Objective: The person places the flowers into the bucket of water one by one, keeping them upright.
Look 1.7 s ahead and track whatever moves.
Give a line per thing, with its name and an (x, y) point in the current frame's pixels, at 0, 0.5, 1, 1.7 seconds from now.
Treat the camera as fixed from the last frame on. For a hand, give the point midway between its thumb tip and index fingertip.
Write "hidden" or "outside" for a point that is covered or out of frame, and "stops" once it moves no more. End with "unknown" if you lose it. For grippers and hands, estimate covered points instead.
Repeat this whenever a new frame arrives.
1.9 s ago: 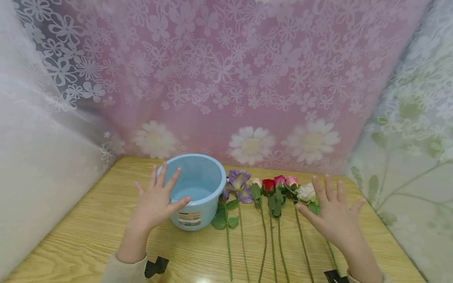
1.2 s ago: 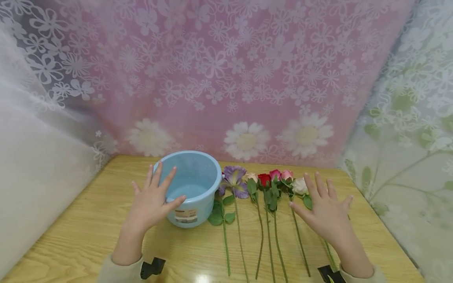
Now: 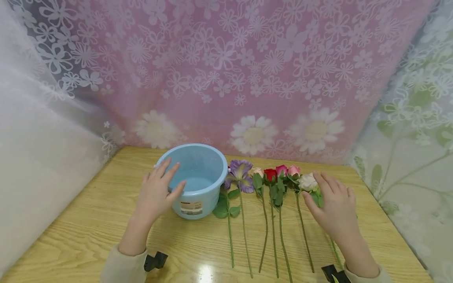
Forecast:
left hand: (188, 173) (183, 176) (173, 168) (166, 159)
right hand: (312, 183) (315, 188) (320, 193) (331, 200)

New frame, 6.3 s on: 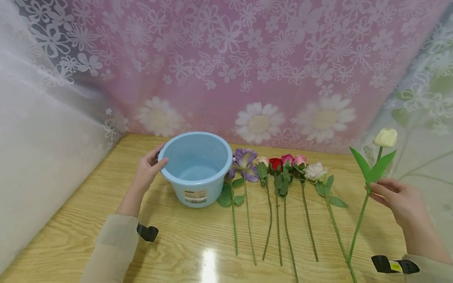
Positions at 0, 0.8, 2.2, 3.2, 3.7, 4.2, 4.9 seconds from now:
cream tulip with green leaves: (369, 186) (345, 173) (315, 133) (283, 115) (242, 119) (220, 133) (205, 145)
right hand: (374, 182) (350, 168) (323, 127) (290, 109) (250, 114) (226, 131) (210, 140)

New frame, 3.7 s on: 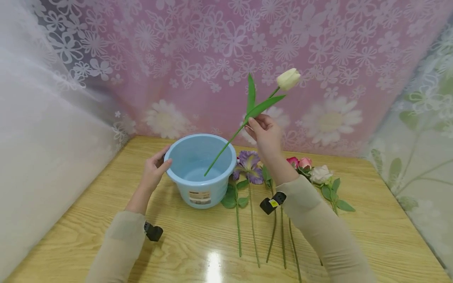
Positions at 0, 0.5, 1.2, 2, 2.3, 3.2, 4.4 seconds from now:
cream tulip with green leaves: (246, 121) (224, 135) (210, 146) (207, 149) (207, 149) (202, 147) (202, 147)
right hand: (254, 116) (230, 132) (215, 142) (211, 147) (211, 147) (225, 144) (275, 150)

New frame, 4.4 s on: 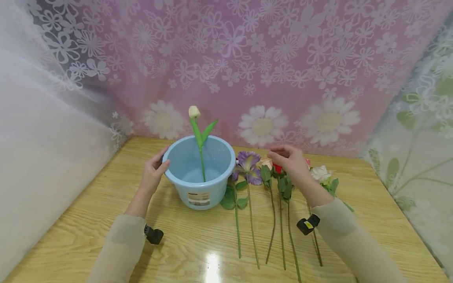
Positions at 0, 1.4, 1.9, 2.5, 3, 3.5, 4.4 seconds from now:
large pale blush-white rose: (334, 206) (334, 206) (334, 206) (333, 208) (333, 208) (333, 209) (342, 201)
right hand: (274, 151) (340, 188) (341, 202) (339, 206) (336, 211) (335, 212) (346, 203)

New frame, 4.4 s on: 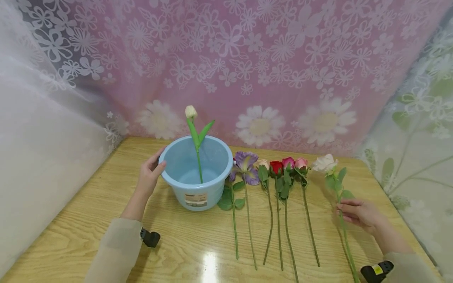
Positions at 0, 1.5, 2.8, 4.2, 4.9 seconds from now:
large pale blush-white rose: (339, 202) (357, 168) (300, 149) (297, 108) (259, 119)
right hand: (343, 203) (355, 173) (301, 150) (296, 107) (260, 117)

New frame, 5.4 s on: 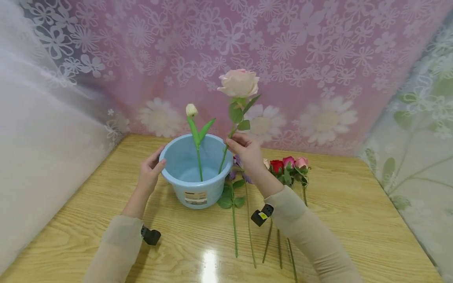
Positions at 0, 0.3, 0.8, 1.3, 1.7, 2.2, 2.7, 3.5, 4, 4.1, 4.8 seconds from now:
large pale blush-white rose: (231, 135) (222, 143) (216, 140) (208, 134) stops
right hand: (231, 139) (223, 147) (220, 148) (221, 149) (232, 149) (249, 151) (267, 156) (292, 166) (304, 179) (305, 182) (314, 202)

